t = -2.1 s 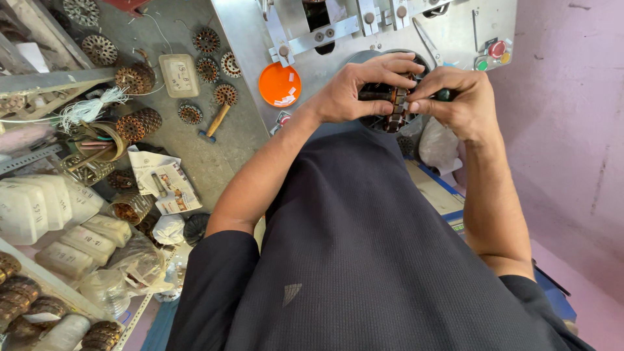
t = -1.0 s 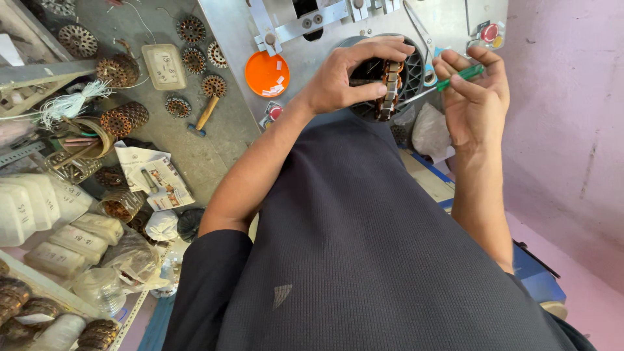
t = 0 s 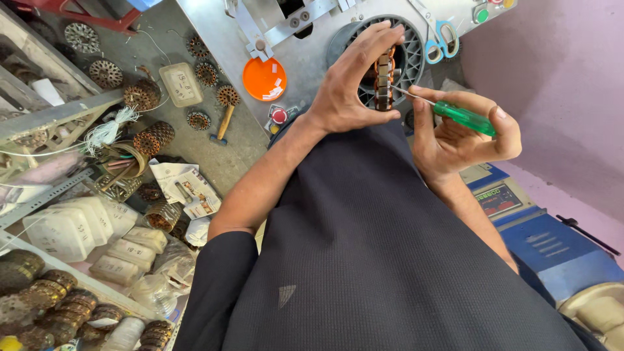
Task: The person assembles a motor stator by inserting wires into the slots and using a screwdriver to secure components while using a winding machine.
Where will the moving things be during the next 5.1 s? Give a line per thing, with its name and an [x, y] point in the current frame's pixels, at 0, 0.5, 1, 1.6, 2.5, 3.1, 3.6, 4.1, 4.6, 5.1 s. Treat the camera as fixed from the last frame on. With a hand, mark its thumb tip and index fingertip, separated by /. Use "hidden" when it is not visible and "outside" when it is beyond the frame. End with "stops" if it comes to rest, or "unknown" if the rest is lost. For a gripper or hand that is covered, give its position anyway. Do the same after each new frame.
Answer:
copper-wound stator with steel shaft: [384, 80] [402, 74] [404, 73] [396, 73] [382, 85] [400, 72] stops
green-handled screwdriver: [445, 109] [437, 116] [436, 86] [451, 63] [489, 83] [438, 71] [439, 101] [418, 125] hidden hidden
small white insulation paper piece: hidden hidden hidden hidden hidden hidden [280, 84] [335, 91] [347, 89] [328, 103]
left hand: [396, 114]/[394, 38] [390, 86]/[406, 37] [386, 82]/[401, 55] [389, 74]/[403, 51] [380, 79]/[380, 51] [276, 74]/[275, 66] [280, 75]/[278, 72] [328, 90]/[329, 81] [345, 84]/[348, 75] [326, 103]/[329, 93]
right hand: [421, 98]/[493, 110] [417, 104]/[464, 128] [419, 86]/[461, 96] [425, 64]/[487, 42] [468, 73]/[531, 74] [416, 64]/[426, 66] [437, 71]/[429, 80] [380, 126]/[384, 108] [370, 56]/[356, 41] outside

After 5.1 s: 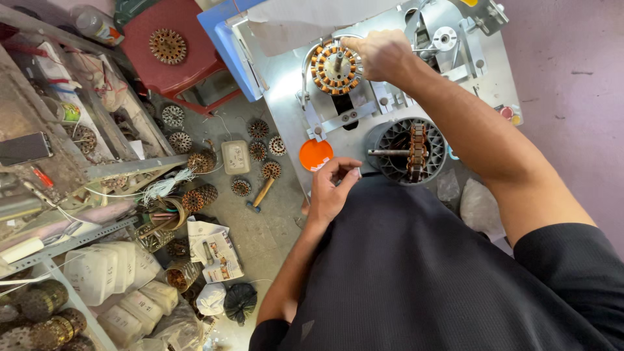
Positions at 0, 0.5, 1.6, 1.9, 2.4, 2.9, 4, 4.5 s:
green-handled screwdriver: hidden hidden hidden [397, 81] [429, 175] hidden [434, 192] [441, 184]
round stator with orange coils and white core: [336, 68] [331, 70] [335, 60] [351, 67] stops
small white insulation paper piece: [358, 172] [362, 161] [374, 169] [375, 162] [396, 166] [399, 175] [411, 172] [416, 163]
left hand: [356, 171]/[359, 165] [361, 159]/[364, 153] [371, 170]/[375, 161] [370, 165]/[371, 158] [390, 171]/[388, 163] [392, 176]/[394, 170] [405, 172]/[408, 165] [399, 164]/[417, 145]
right hand: [369, 50]/[342, 37] [372, 67]/[341, 49] [367, 54]/[342, 34] [377, 86]/[372, 71] [403, 169]/[405, 160] [405, 178]/[405, 171] [414, 175]/[419, 169] [418, 167]/[424, 163]

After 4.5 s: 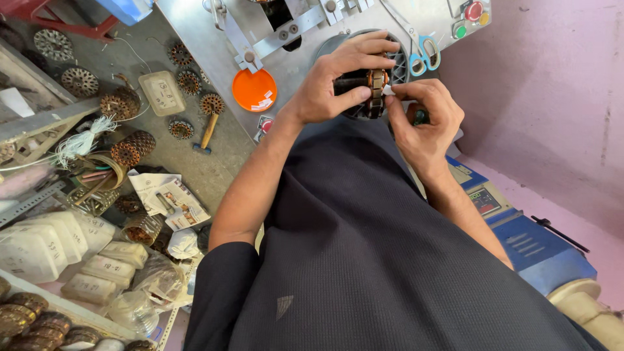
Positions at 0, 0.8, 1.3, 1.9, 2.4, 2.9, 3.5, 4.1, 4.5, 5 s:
copper-wound stator with steel shaft: [376, 90] [378, 90] [378, 89] [378, 91] [376, 91] [370, 90] [375, 78] [374, 76] [380, 75] [363, 73]
green-handled screwdriver: [419, 115] [411, 113] [423, 72] [423, 69] [421, 71] [438, 77] [504, 168] [508, 192] [512, 203] [430, 75]
left hand: [367, 93]/[390, 65] [371, 88]/[390, 68] [373, 87]/[389, 67] [371, 111]/[385, 74] [366, 114]/[383, 74] [359, 87]/[378, 62] [365, 72]/[386, 48] [364, 73]/[385, 47] [372, 73]/[392, 47] [376, 113]/[380, 23]
right hand: [392, 93]/[399, 89] [390, 91]/[394, 89] [392, 91]/[396, 83] [388, 93]/[396, 82] [386, 93]/[400, 78] [452, 63]/[462, 48] [562, 223]/[508, 214] [568, 259]/[511, 247] [525, 256]/[492, 248] [435, 66]/[463, 32]

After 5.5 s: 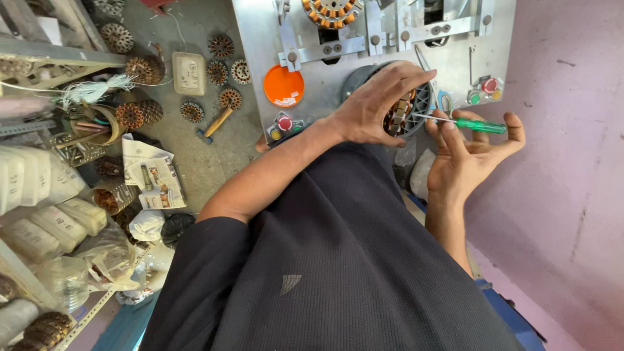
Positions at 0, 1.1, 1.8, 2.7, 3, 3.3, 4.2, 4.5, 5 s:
copper-wound stator with steel shaft: [401, 112] [407, 117] [416, 105] [423, 106] [428, 99] stops
green-handled screwdriver: [460, 123] [450, 117] [476, 115] [457, 111] [518, 120] [438, 127] stops
left hand: [404, 146]/[432, 75] [403, 115]/[420, 97] [408, 107]/[430, 83] [413, 106]/[427, 93] [366, 92]/[367, 79] [286, 97]/[283, 91] [312, 108]/[311, 104] stops
right hand: [450, 124]/[507, 116] [431, 114]/[473, 111] [457, 109]/[514, 101] [438, 105]/[478, 93] [496, 103]/[518, 97] [424, 115]/[438, 113] [429, 109]/[441, 117] stops

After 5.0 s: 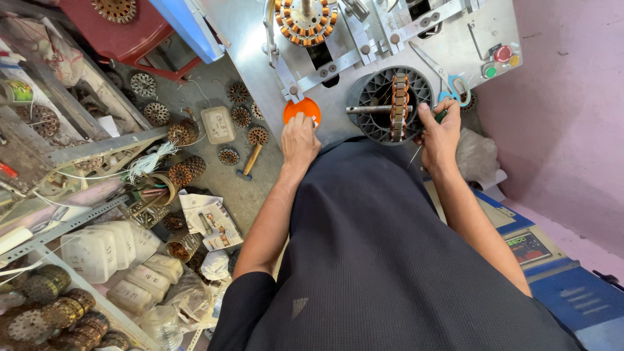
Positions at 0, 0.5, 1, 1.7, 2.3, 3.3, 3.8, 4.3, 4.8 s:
copper-wound stator with steel shaft: [399, 107] [399, 107] [399, 107] [399, 107] [399, 107] [399, 107] [399, 107] [405, 117] [403, 120]
green-handled screwdriver: [438, 119] [423, 137] [439, 133] [453, 145] [429, 153] [440, 152] [430, 151] [444, 144] [431, 140]
small white insulation paper piece: [315, 122] [363, 115] [404, 117] [415, 128] [394, 134] [402, 144] [400, 132] [417, 122] [415, 121]
left hand: [314, 127]/[311, 126] [353, 117]/[350, 112] [342, 28]/[274, 32] [331, 38]/[276, 31] [389, 139]/[386, 128] [398, 148]/[396, 137] [396, 140]/[395, 123] [395, 123]/[421, 97] [404, 121]/[416, 106]
right hand: [424, 104]/[438, 110] [400, 130]/[408, 113] [410, 120]/[415, 115] [423, 128]/[424, 124] [402, 136]/[407, 131] [409, 146]/[413, 138] [406, 135]/[413, 130] [421, 124]/[429, 122] [417, 128]/[421, 125]

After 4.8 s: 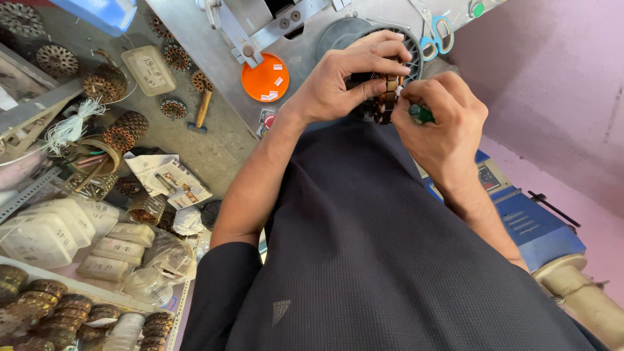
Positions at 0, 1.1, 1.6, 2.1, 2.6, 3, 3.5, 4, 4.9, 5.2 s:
green-handled screwdriver: [419, 113] [429, 69] [416, 73] [465, 82] [448, 135] [439, 124] [475, 93] [432, 113] [456, 103] [453, 105]
left hand: [387, 89]/[402, 71] [379, 124]/[399, 67] [379, 114]/[395, 46] [392, 122]/[417, 58] [385, 94]/[411, 59] [384, 99]/[403, 72] [387, 90]/[409, 70] [390, 91]/[406, 61] [275, 88]/[271, 84] [277, 90]/[272, 85]
right hand: [403, 98]/[408, 96] [394, 94]/[404, 81] [393, 92]/[403, 69] [475, 76]/[515, 54] [424, 116]/[474, 153] [414, 107]/[461, 138] [446, 83]/[516, 86] [418, 101]/[454, 108] [440, 89]/[439, 83] [435, 93]/[435, 85]

